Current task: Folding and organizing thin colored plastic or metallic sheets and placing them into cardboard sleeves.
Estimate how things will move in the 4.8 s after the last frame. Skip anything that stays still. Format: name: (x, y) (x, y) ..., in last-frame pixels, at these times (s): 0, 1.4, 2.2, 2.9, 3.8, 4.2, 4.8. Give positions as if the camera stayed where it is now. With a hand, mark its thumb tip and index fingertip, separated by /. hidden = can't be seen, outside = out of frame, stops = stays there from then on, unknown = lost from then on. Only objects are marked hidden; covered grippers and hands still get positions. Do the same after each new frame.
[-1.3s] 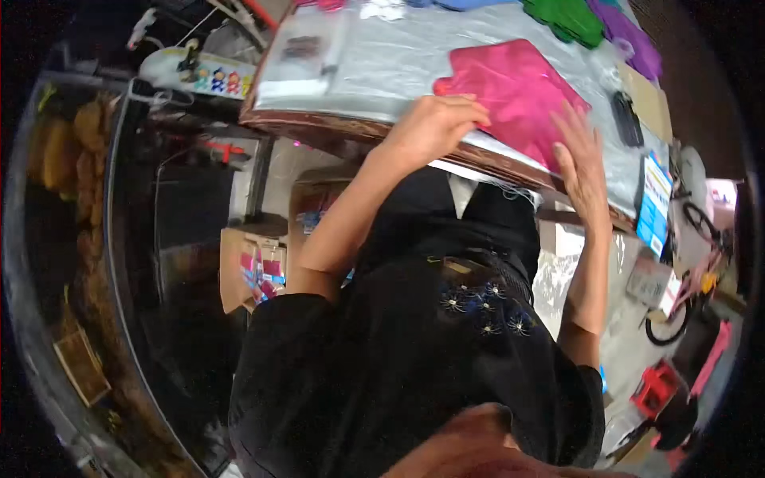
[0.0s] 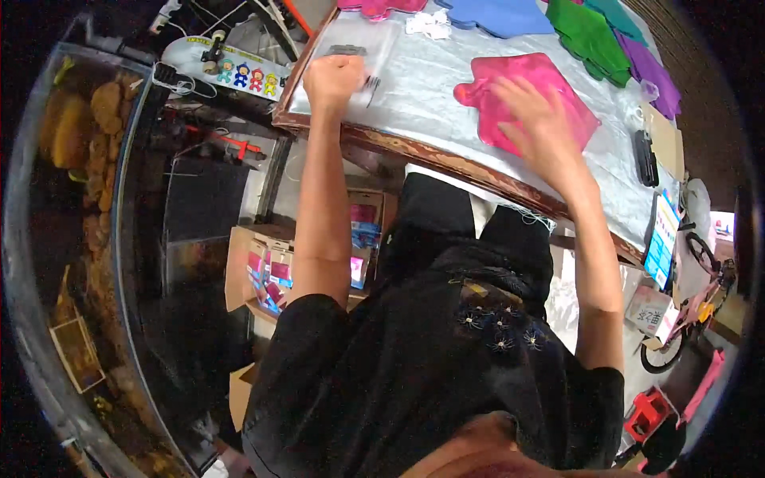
clear plastic bag: (354, 60) (554, 117) (365, 52) (354, 56) (362, 56) stops
light blue foil star balloon: (496, 14) (496, 14) (496, 14) (496, 14) (496, 14) outside outside
left hand: (359, 62)/(355, 67) (503, 105)/(518, 92) (348, 41)/(345, 48) (387, 60)/(336, 37) (489, 39)/(490, 32) (489, 18)/(485, 18) outside
right hand: (509, 124)/(501, 86) (604, 131)/(585, 126) (596, 151)/(588, 142) (605, 144)/(612, 123) (543, 155)/(552, 119) (547, 121)/(549, 88) (487, 34)/(497, 18)

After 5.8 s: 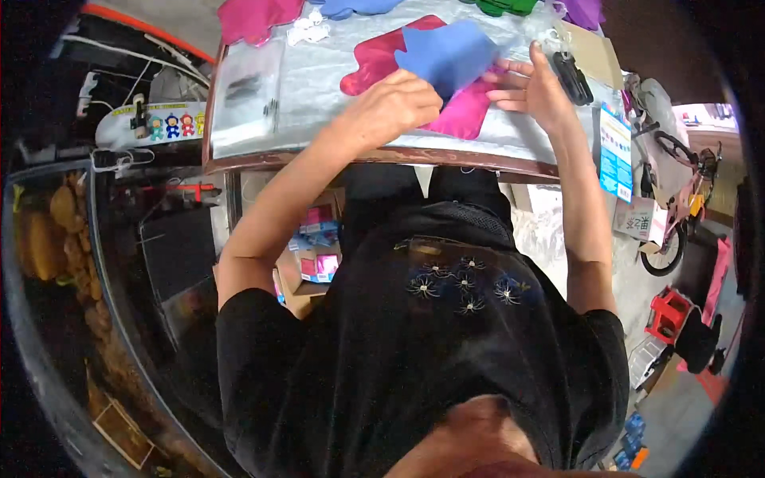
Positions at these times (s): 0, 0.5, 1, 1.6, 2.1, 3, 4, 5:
light blue foil star balloon: (448, 55) (443, 73) (426, 83) (415, 110) stops
green foil star balloon: (502, 5) (502, 5) (502, 5) (502, 5) outside outside (462, 66) (530, 62)
left hand: (422, 117)/(429, 116) (348, 93)/(349, 72) (356, 63)/(366, 43) (498, 14)/(500, 6) outside outside (379, 95)/(389, 72) (340, 88)/(345, 56)
right hand: (532, 47)/(496, 64) (485, 70)/(486, 71) (503, 104)/(520, 96) (467, 123)/(472, 84) (515, 30)/(506, 3) outside (511, 80)/(509, 77) (549, 143)/(553, 101)

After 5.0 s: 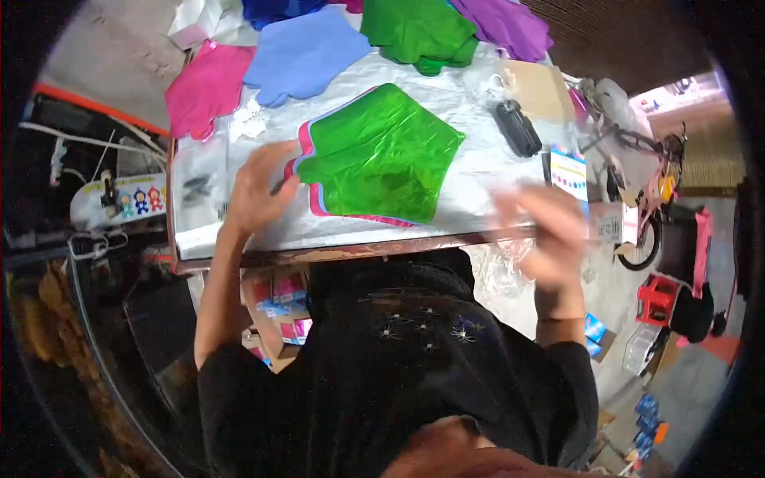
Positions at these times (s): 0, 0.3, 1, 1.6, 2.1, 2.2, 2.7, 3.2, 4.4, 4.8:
light purple foil star balloon: (508, 24) (508, 24) (509, 29) (517, 23) (517, 37) (500, 22) (450, 43) (433, 158) (402, 153) (403, 167)
left hand: (292, 179)/(293, 147) (390, 80)/(400, 63) (537, 61)/(533, 48) (530, 46)/(519, 41) (529, 5)/(529, 5) outside (403, 79)/(434, 81) (384, 195)/(403, 190) (317, 179)/(305, 140) (300, 21)/(305, 12)
right hand: (494, 236)/(497, 198) (615, 469)/(612, 435) (655, 376)/(642, 366) (593, 85)/(589, 72) (523, 57)/(524, 42) (522, 55)/(523, 39) (552, 39)/(524, 49) (480, 137)/(467, 142) (429, 197)/(428, 147) (434, 179)/(425, 126)

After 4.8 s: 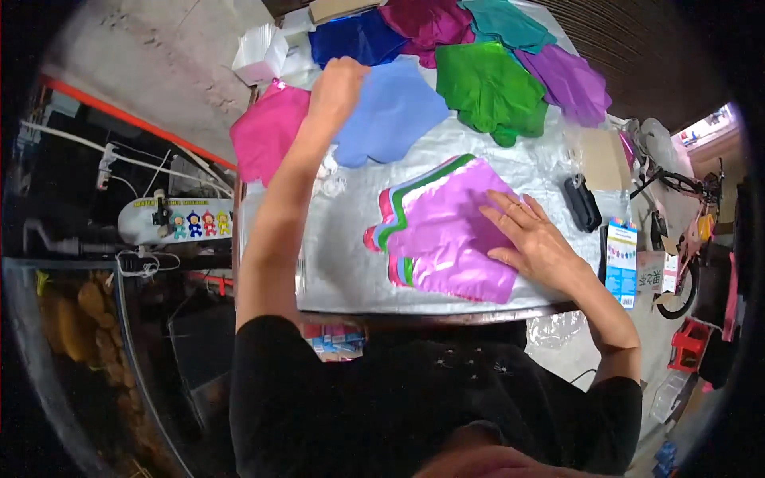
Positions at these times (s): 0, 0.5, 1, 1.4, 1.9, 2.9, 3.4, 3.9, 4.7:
dark blue foil star balloon: (356, 38) (369, 39) (360, 40) (241, 16) (422, 159) (469, 235) stops
left hand: (360, 77)/(365, 68) (363, 51)/(354, 50) (349, 26)/(337, 25) outside (425, 213)/(439, 206) (418, 292)/(414, 276) (390, 193)/(390, 185) (463, 40)/(454, 37) (452, 30)/(444, 29)
right hand: (496, 255)/(490, 205) (496, 192)/(478, 152) (369, 65)/(367, 45) (371, 76)/(370, 57) (519, 132)/(482, 156) (529, 257)/(533, 251) (516, 265)/(514, 232) (539, 190)/(529, 157) (458, 43)/(451, 30)

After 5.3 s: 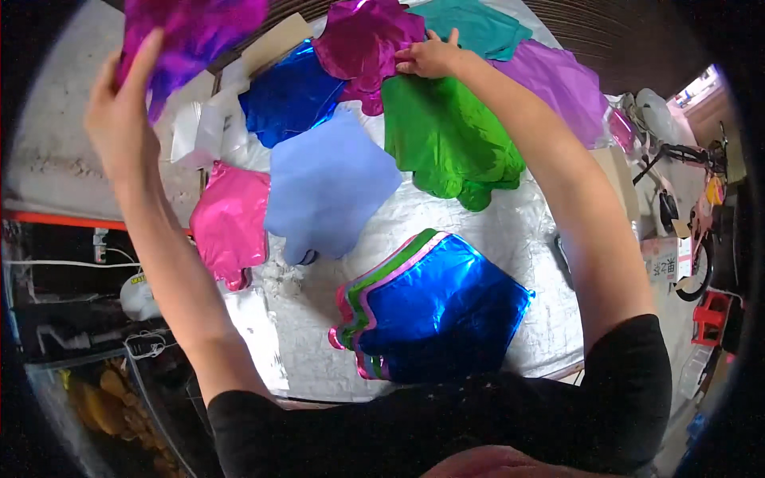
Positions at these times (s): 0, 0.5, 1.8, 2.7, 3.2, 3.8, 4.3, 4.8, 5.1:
pink foil star balloon: (335, 338) (335, 338) (335, 338) (335, 338) (335, 338) (335, 338) (335, 338) (365, 350) (365, 342)
light blue foil star balloon: (349, 299) (349, 299) (349, 299) (349, 299) (349, 299) (349, 299) (349, 299) (372, 340) (373, 332)
magenta foil star balloon: (189, 33) (445, 306) (389, 372) stops
teal foil star balloon: (476, 26) (476, 26) (469, 34) (454, 225) (443, 278) (469, 277) (473, 267) (472, 272) (472, 275)
left hand: (152, 41)/(149, 38) (432, 379)/(441, 364) (464, 7)/(464, 5) (425, 289)/(435, 270) (406, 367)/(407, 355) (363, 338)/(343, 315) (365, 345)/(325, 313) (359, 322)/(335, 290) (354, 314)/(335, 283)
right hand: (397, 72)/(396, 57) (517, 36)/(510, 26) (490, 50)/(490, 34) (612, 175)/(527, 183) (516, 293)/(515, 295) (532, 318)/(546, 301) (481, 314)/(487, 281) (481, 319)/(493, 285) (483, 322)/(495, 286)

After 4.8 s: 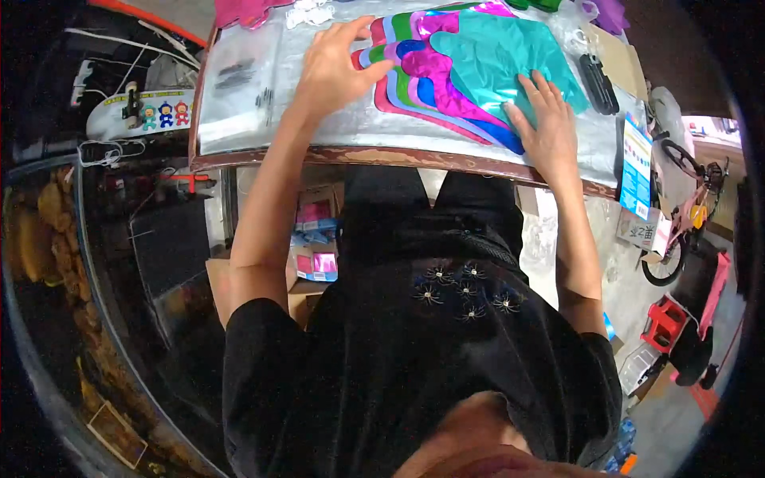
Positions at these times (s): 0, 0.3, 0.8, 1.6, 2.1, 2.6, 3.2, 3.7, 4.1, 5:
dark blue foil star balloon: (497, 133) (497, 133) (502, 134) (508, 144) (515, 130) (515, 128) (522, 126) (527, 124) (522, 121) hidden
magenta foil star balloon: (435, 74) (435, 74) (434, 75) (396, 109) (389, 105) (386, 104) (395, 107) (397, 108) (391, 107) (388, 106)
teal foil star balloon: (504, 65) (505, 65) (498, 70) (439, 67) stops
left hand: (384, 65)/(373, 21) (379, 62)/(372, 23) (377, 64)/(372, 25) (369, 81)/(375, 23) (360, 81)/(365, 22) (368, 75)/(372, 24) (367, 74)/(378, 33) (365, 77)/(377, 35) (364, 85)/(376, 42) (364, 63)/(359, 26)
right hand: (510, 108)/(525, 78) (512, 109)/(528, 77) (541, 92)/(562, 67) (482, 59)/(505, 30) (532, 76)/(519, 33) (534, 91)/(520, 36) (536, 89)/(527, 43) (542, 97)/(533, 51) (542, 88)/(533, 51) (541, 84)/(532, 54)

